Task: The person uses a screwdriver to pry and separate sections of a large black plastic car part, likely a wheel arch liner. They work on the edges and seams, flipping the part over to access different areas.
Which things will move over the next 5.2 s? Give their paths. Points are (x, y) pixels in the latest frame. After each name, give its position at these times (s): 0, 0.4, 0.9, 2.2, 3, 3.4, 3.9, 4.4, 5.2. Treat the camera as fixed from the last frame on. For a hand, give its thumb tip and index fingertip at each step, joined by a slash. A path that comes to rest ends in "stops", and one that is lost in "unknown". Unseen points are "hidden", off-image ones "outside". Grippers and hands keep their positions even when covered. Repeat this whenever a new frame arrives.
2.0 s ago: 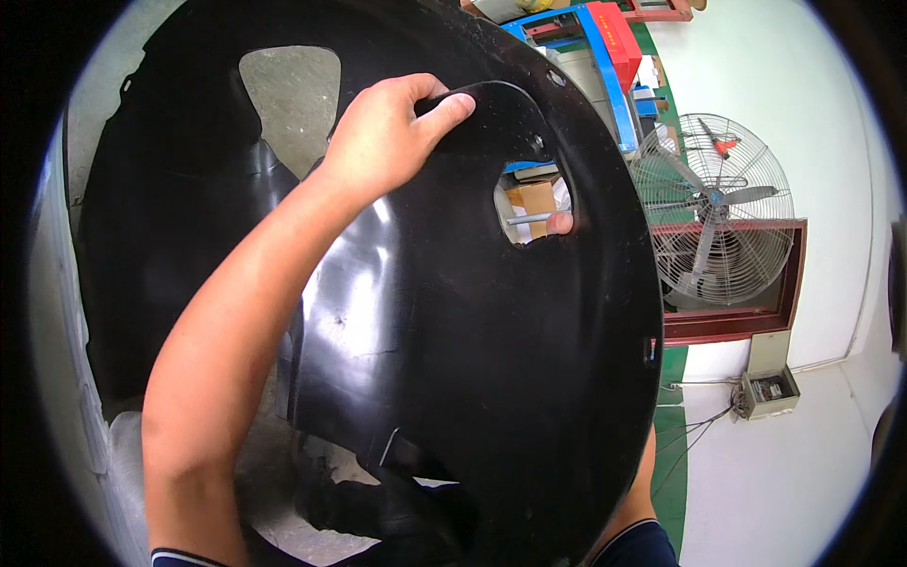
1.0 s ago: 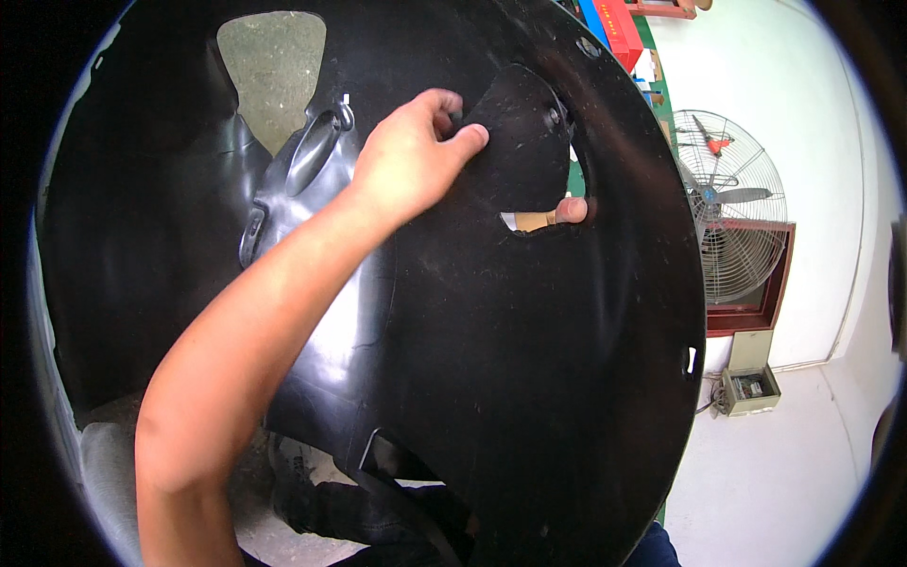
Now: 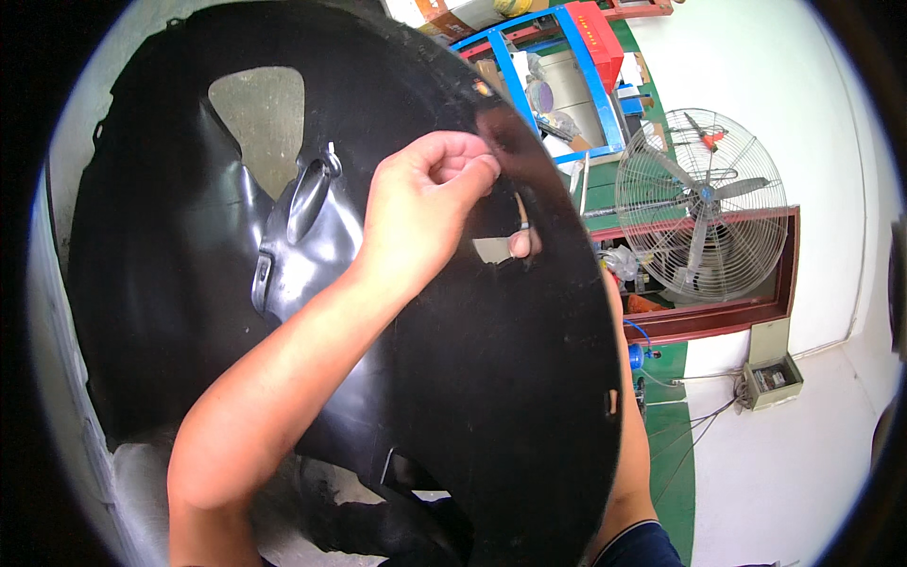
glossy black wheel arch liner: (368, 269) (322, 223) (325, 232) (384, 299) (378, 296) (383, 253) (389, 267) (395, 266) (366, 249)
small black access cover: (489, 206) hidden hidden hidden hidden (518, 156) (502, 167) (479, 256) (473, 256)
yellow and black flathead screwdriver: hidden (529, 256) (489, 269) hidden hidden hidden hidden (542, 371) (498, 402)
yellow and black thin screwdriver: hidden (513, 269) (471, 270) hidden hidden hidden hidden (528, 386) hidden
left hand: (488, 164)/(491, 163) (388, 165)/(412, 159) (348, 142)/(385, 153) (291, 398)/(275, 401) (277, 357)/(277, 359) (288, 334)/(285, 332) (360, 403)/(369, 368) (356, 331)/(351, 309) (313, 356)/(299, 333)
right hand: (541, 253)/(530, 242) (485, 292)/(493, 287) (445, 304)/(456, 293) (538, 219)/(522, 221) (574, 214)/(558, 213) (572, 162)/(563, 162) (548, 177)/(546, 177) (542, 350)/(538, 351) (482, 392)/(492, 392)

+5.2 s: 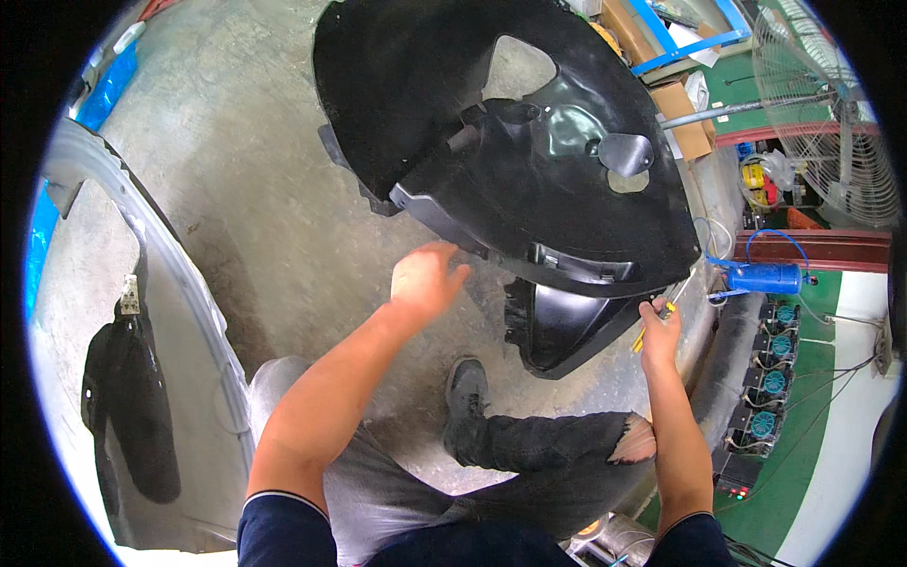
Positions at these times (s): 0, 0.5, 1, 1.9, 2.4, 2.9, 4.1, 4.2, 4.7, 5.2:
glossy black wheel arch liner: (510, 156) (503, 131) (548, 118) (537, 133) (441, 70) stops
dusty grey wheel arch liner: (163, 376) (163, 376) (163, 376) (163, 376) (163, 376) (163, 376) (213, 405) (209, 403) (211, 408) (206, 394)
yellow and black flathead screwdriver: (659, 315) (631, 337) (639, 337) (692, 350) (404, 295) (265, 442) (280, 334) (280, 323) (241, 328) (227, 285)
yellow and black thin screwdriver: hidden hidden hidden (688, 360) (405, 313) hidden (278, 325) (276, 312) (237, 317) (229, 275)
left hand: (465, 270)/(450, 249) (369, 175)/(317, 171) (251, 69)/(230, 80) (478, 292)/(467, 257) (316, 306)/(275, 270) outside/(375, 549) outside/(445, 554) outside/(448, 556) outside/(455, 561) outside/(450, 565)
right hand: (644, 303)/(653, 303) (629, 319)/(635, 319) (630, 328)/(636, 328) (702, 332)/(697, 335) (387, 267)/(392, 273) (267, 461)/(261, 447) (279, 354)/(267, 336) (276, 345)/(266, 323) (238, 354)/(228, 328) (212, 306)/(218, 287)

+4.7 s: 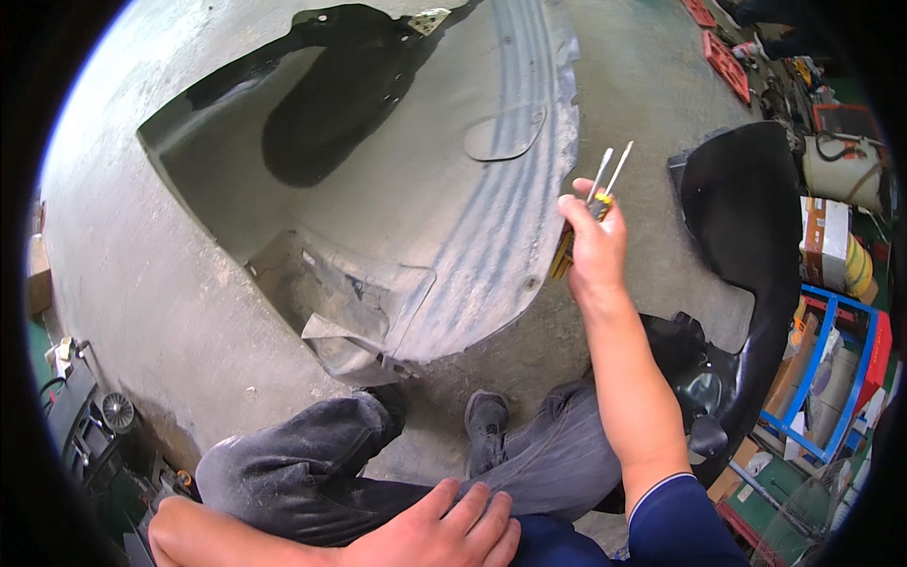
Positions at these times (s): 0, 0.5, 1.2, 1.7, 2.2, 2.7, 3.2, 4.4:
dusty grey wheel arch liner: (397, 149) (400, 138) (402, 129) (408, 134) (413, 138) (460, 138) (461, 145) (451, 125)
yellow and black flathead screwdriver: (590, 203) (607, 179) (614, 168) (613, 169) (609, 173) (609, 164) (607, 167) (620, 185)
yellow and black thin screwdriver: (604, 200) (618, 182) (622, 174) (620, 174) (616, 178) (618, 170) (616, 172) (628, 186)
left hand: (483, 564)/(503, 522) (462, 558)/(475, 521) (457, 564)/(469, 520) (375, 385)/(360, 270) (402, 392)/(392, 310) (416, 396)/(409, 324) (386, 332)/(385, 284) (465, 299)/(458, 280)
right hand: (562, 200)/(575, 184) (589, 165)/(591, 164) (600, 151)/(589, 157) (601, 151)/(582, 154) (590, 154)/(575, 158) (598, 147)/(583, 150) (596, 151)/(581, 153) (617, 175)/(592, 167)

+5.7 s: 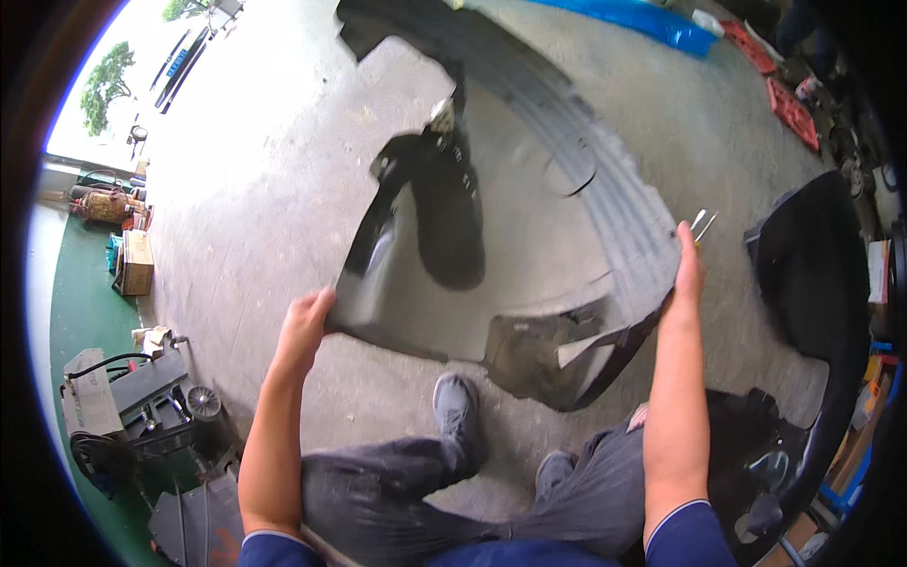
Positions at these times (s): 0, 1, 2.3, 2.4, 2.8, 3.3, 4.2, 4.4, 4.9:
dusty grey wheel arch liner: (510, 227) (541, 162) (559, 203) (560, 203) (566, 203) (547, 197) (538, 187) stops
yellow and black flathead screwdriver: (690, 235) (556, 369) (578, 366) (579, 367) (595, 364) (579, 350) (527, 333) (519, 334) (506, 346)
yellow and black thin screwdriver: (696, 242) (560, 375) (583, 386) (587, 385) (547, 429) stops
left hand: (330, 290)/(345, 307) (442, 251)/(463, 225) (439, 224)/(465, 220) (440, 223)/(464, 217) (445, 218)/(471, 217) (459, 200)/(468, 217) (451, 222)/(434, 249) (448, 226)/(431, 251) (450, 235)/(433, 262)
right hand: (682, 225)/(666, 231) (557, 377)/(558, 373) (576, 378)/(578, 371) (582, 377)/(580, 374) (591, 379)/(587, 369) (583, 362)/(581, 357) (527, 341)/(518, 320) (520, 337)/(506, 323) (517, 340)/(490, 339)

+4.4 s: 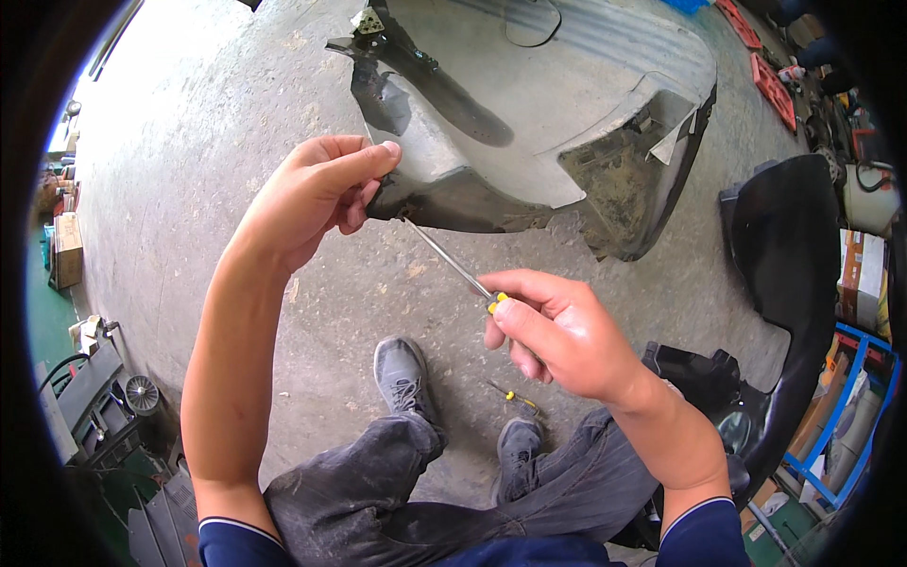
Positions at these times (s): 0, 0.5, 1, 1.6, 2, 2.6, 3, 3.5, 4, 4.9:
dusty grey wheel arch liner: (536, 99) (534, 99) (521, 93) (498, 104) (501, 124) (498, 143) (496, 146) (522, 144) (562, 156) (561, 144)
yellow and black flathead screwdriver: (496, 301) (480, 319) (504, 328) (491, 342) (472, 308) (488, 305) (526, 296) (571, 306) (545, 328) (553, 316)
left hand: (396, 145)/(369, 184) (398, 158)/(371, 199) (428, 186)/(408, 226) (399, 285)/(384, 304) (401, 289)/(391, 309) (403, 276)/(394, 298) (412, 265)/(399, 283) (437, 224)/(435, 232) (432, 207)/(431, 224) (412, 207)/(422, 209)
right hand: (501, 307)/(476, 284) (496, 310)/(455, 308) (494, 338)/(478, 322) (511, 367)/(504, 328) (505, 314)/(499, 294) (522, 306)/(512, 288) (564, 299)/(552, 288) (618, 308)/(585, 298) (588, 348)/(556, 322) (600, 326)/(559, 313)

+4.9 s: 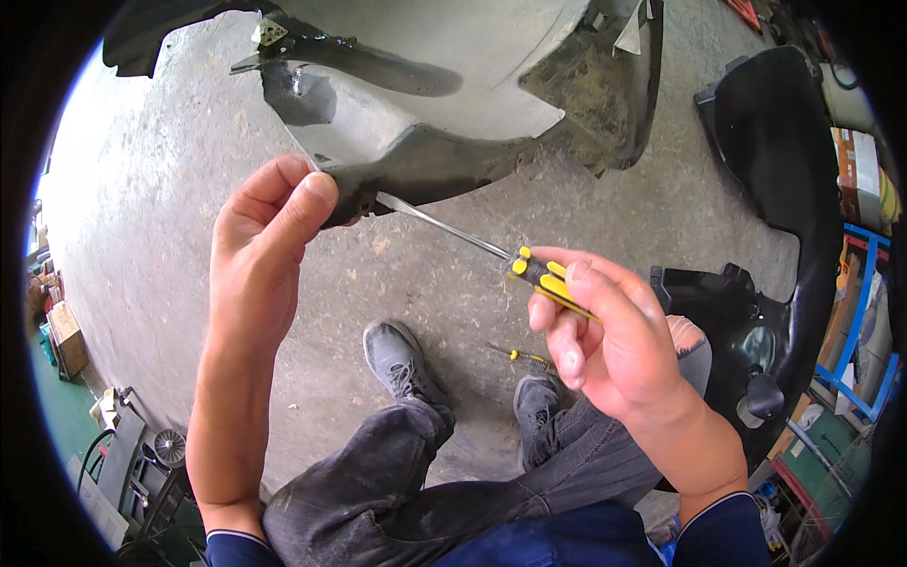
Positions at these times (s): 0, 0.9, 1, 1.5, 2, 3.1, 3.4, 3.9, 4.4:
dusty grey wheel arch liner: (475, 57) (465, 50) (462, 49) (445, 62) (454, 101) (419, 93) (417, 95) (450, 76) (516, 82)
yellow and black flathead screwdriver: (520, 262) (497, 195) (490, 197) (504, 206) (531, 223) (574, 392) (541, 412) (439, 426) (495, 424)
left hand: (313, 180)/(334, 178) (325, 187)/(320, 200) (325, 191)/(320, 203) (314, 238)/(320, 231) (300, 272)/(308, 261) (434, 206)/(429, 238) (439, 207)/(428, 240) (419, 228)/(419, 258) (427, 256)/(431, 273)
right hand: (581, 264)/(528, 257) (553, 211)/(521, 179) (553, 208)/(517, 174) (562, 223)/(532, 182) (556, 236)/(546, 211) (597, 429)/(562, 388) (532, 481)/(507, 419) (414, 491)/(397, 450) (487, 445)/(466, 434)

